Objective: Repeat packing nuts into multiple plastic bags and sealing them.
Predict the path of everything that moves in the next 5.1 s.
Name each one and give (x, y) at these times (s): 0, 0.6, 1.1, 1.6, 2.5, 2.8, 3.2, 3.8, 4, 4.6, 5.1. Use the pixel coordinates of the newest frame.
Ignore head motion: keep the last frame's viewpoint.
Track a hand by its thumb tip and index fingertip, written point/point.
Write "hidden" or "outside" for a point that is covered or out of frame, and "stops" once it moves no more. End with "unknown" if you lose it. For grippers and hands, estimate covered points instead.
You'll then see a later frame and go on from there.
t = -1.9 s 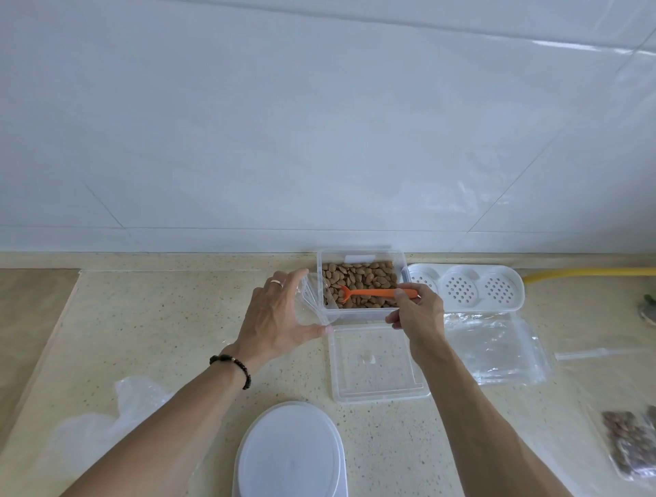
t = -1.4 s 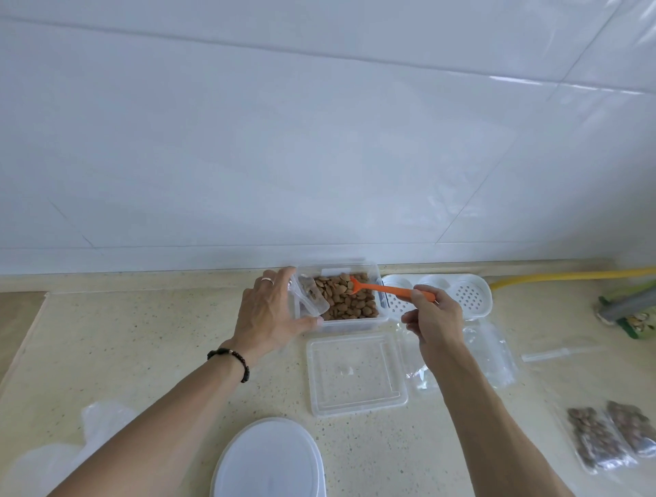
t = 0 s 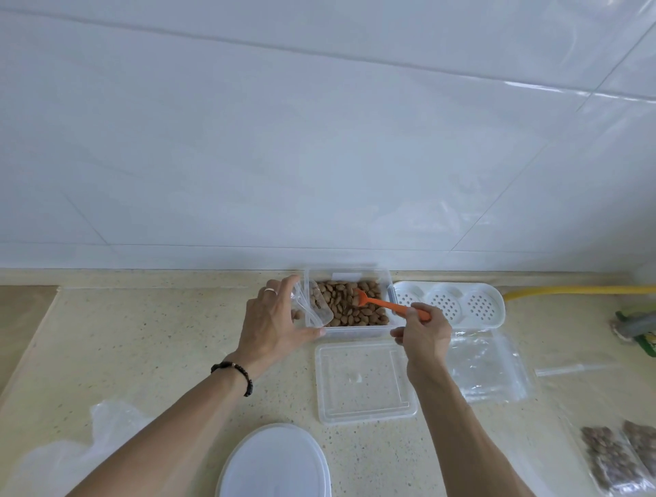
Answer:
orange plastic spoon: (390, 305) (377, 291) (388, 282) (372, 311) (364, 284) (404, 275) (380, 316) (394, 306) (395, 281) (386, 270) (496, 445)
clear zip bag: (308, 306) (323, 293) (325, 295) (303, 303) (321, 295) (319, 291) (301, 285) (308, 290) (315, 288) (313, 285) (397, 382)
left hand: (326, 329)/(296, 276) (347, 311)/(313, 260) (346, 317)/(316, 262) (322, 325)/(295, 270) (345, 315)/(313, 257) (346, 313)/(314, 253) (326, 307)/(294, 246) (333, 310)/(305, 250) (339, 311)/(310, 252) (347, 304)/(310, 244) (459, 453)/(403, 330)
right hand: (414, 311)/(412, 305) (409, 290)/(405, 288) (419, 286)/(416, 283) (394, 311)/(389, 308) (391, 289)/(383, 290) (431, 280)/(424, 277) (402, 312)/(393, 311) (421, 315)/(418, 309) (430, 289)/(427, 283) (422, 278)/(417, 275) (524, 480)/(535, 479)

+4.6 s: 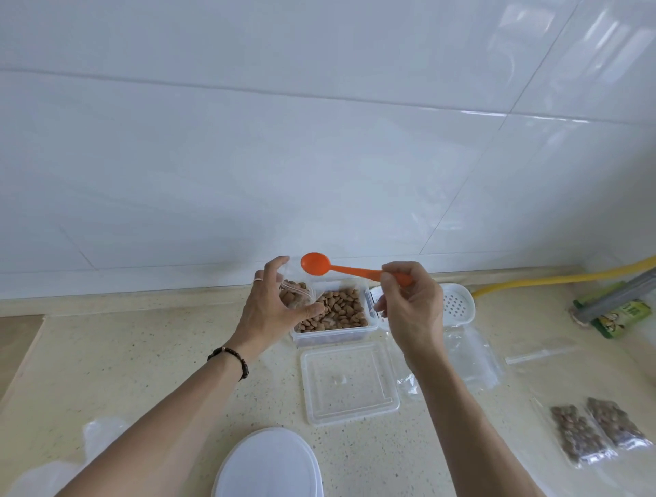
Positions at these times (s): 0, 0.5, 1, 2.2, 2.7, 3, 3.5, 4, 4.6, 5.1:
orange plastic spoon: (356, 272) (469, 425) outside outside stops
clear zip bag: (294, 293) (372, 371) (423, 475) (350, 428) (290, 471) (284, 466) (284, 466) (284, 466) (284, 466) (294, 463)
left hand: (325, 306)/(288, 255) (420, 417)/(372, 321) outside/(435, 413) (317, 409)/(321, 426) (280, 440)/(281, 435) (263, 455)/(259, 417) outside/(216, 463) outside/(233, 451) (334, 422)/(325, 398) (329, 393)/(313, 408)
right hand: (387, 276)/(382, 273) (492, 450)/(500, 447) outside (428, 382)/(415, 390) (358, 453)/(353, 456) (364, 435)/(382, 411) (300, 462)/(317, 411) (307, 458)/(324, 409) (392, 466)/(399, 450) (363, 458)/(360, 451)

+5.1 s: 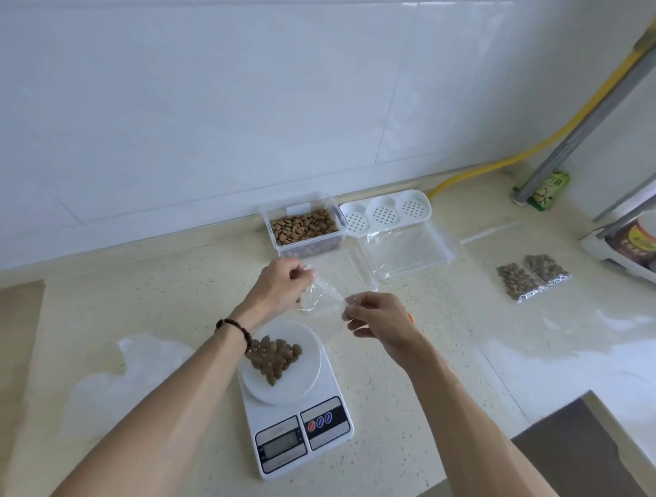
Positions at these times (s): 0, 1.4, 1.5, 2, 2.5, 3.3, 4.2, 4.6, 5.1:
clear zip bag: (297, 330) (286, 304) (285, 302) (287, 301) (345, 288) (527, 238) (529, 253) stops
clear zip bag: (408, 252) (408, 252) (408, 252) (408, 252) (408, 252) (408, 252) (408, 252) (408, 252) (420, 245)
left hand: (313, 271)/(303, 286) (290, 248)/(295, 271) (290, 250)/(295, 270) (288, 239)/(291, 265) (339, 231)/(346, 242) (496, 212)/(495, 215) (509, 216)/(493, 204) (434, 244)/(419, 221) (393, 247)/(394, 217)
right hand: (348, 310)/(346, 308) (321, 263)/(321, 277) (324, 263)/(324, 276) (316, 258)/(319, 270) (372, 252)/(379, 267) (558, 253)/(560, 251) (560, 238)/(559, 248) (453, 231)/(459, 226) (450, 237)/(448, 233)

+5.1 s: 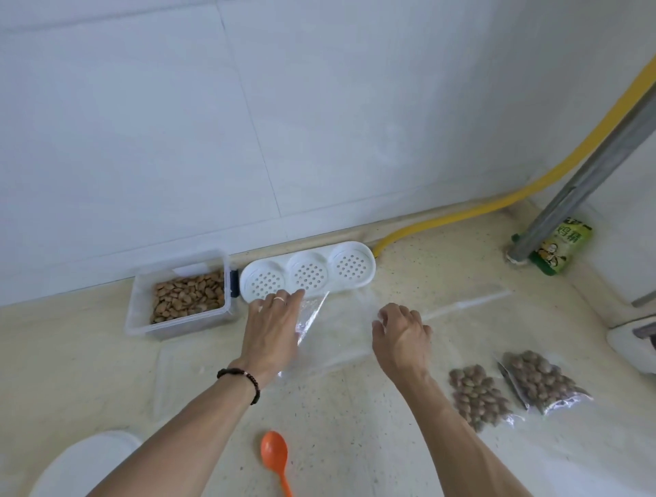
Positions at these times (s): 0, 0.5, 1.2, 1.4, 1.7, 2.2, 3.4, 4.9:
orange plastic spoon: (284, 482) (284, 482) (284, 482) (284, 482) (284, 482) (284, 482) (284, 482) (201, 449)
clear zip bag: (333, 330) (297, 326) outside (81, 495) outside stops
left hand: (295, 330)/(300, 288) (249, 306)/(264, 296) (23, 443)/(41, 436) (53, 430)/(69, 418) (37, 466)/(49, 442) outside outside (102, 450)/(140, 392)
right hand: (380, 320)/(383, 311) (355, 302)/(362, 277) (127, 490)/(149, 452) (147, 481)/(177, 440) (141, 483)/(178, 446) outside outside (164, 470)/(183, 479)

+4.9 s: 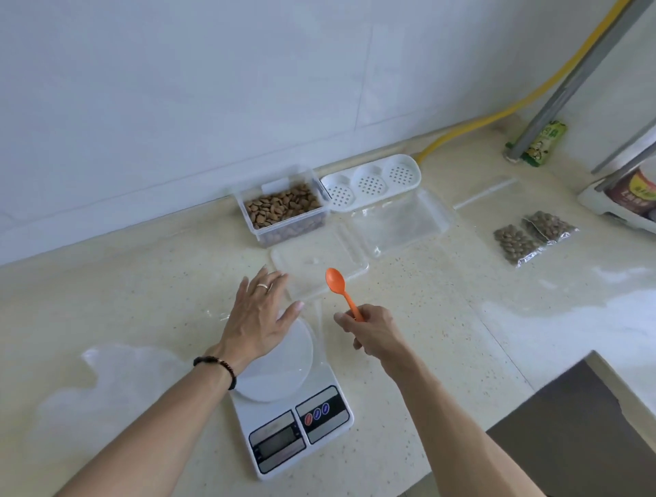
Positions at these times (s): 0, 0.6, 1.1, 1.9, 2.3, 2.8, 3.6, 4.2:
orange plastic spoon: (351, 302) (335, 255) (325, 215) (289, 209) (304, 195) (311, 189) (297, 207) (311, 174)
clear zip bag: (282, 346) (294, 309) (281, 273) (270, 252) (246, 240) (237, 240) (245, 242) (251, 212)
left hand: (299, 299)/(285, 274) (284, 270)/(287, 288) (237, 273)/(249, 288) (296, 273)/(266, 210) (275, 255)/(241, 210) (265, 251)/(229, 215) (270, 252)/(238, 218) (275, 231)/(235, 196)
right hand: (337, 314)/(345, 323) (334, 289)/(327, 290) (327, 248)/(321, 248) (293, 245)/(291, 242) (324, 213)/(314, 218) (331, 177)/(331, 173) (315, 194)/(313, 193) (335, 165)/(331, 161)

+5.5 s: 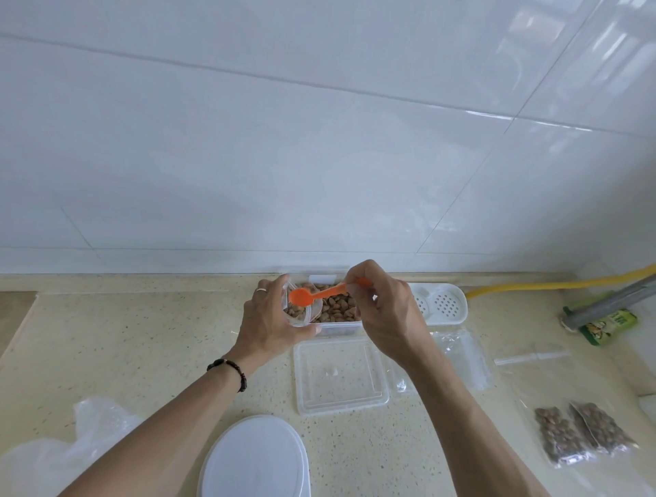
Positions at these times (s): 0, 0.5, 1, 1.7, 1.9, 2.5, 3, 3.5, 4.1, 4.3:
orange plastic spoon: (330, 292) (369, 293) (355, 299) (327, 287) (329, 283) (361, 307) (376, 306) (333, 282) (376, 291) (358, 302)
clear zip bag: (298, 309) (289, 312) (293, 315) (297, 302) (296, 302) (286, 309) (294, 306) (302, 299) (289, 304) (283, 303)
left hand: (322, 326)/(288, 274) (305, 337)/(282, 285) (312, 340)/(286, 290) (320, 322)/(289, 283) (320, 322)/(286, 275) (304, 329)/(278, 279) (320, 329)/(281, 274) (330, 320)/(291, 273) (309, 323)/(280, 271) (301, 321)/(280, 272)
right hand: (354, 282)/(349, 288) (387, 293)/(380, 292) (379, 302)/(375, 298) (356, 281)/(348, 283) (355, 280)/(348, 283) (380, 299)/(371, 300) (402, 308)/(398, 303) (358, 273)/(352, 276) (397, 286)/(389, 286) (378, 300)/(370, 299)

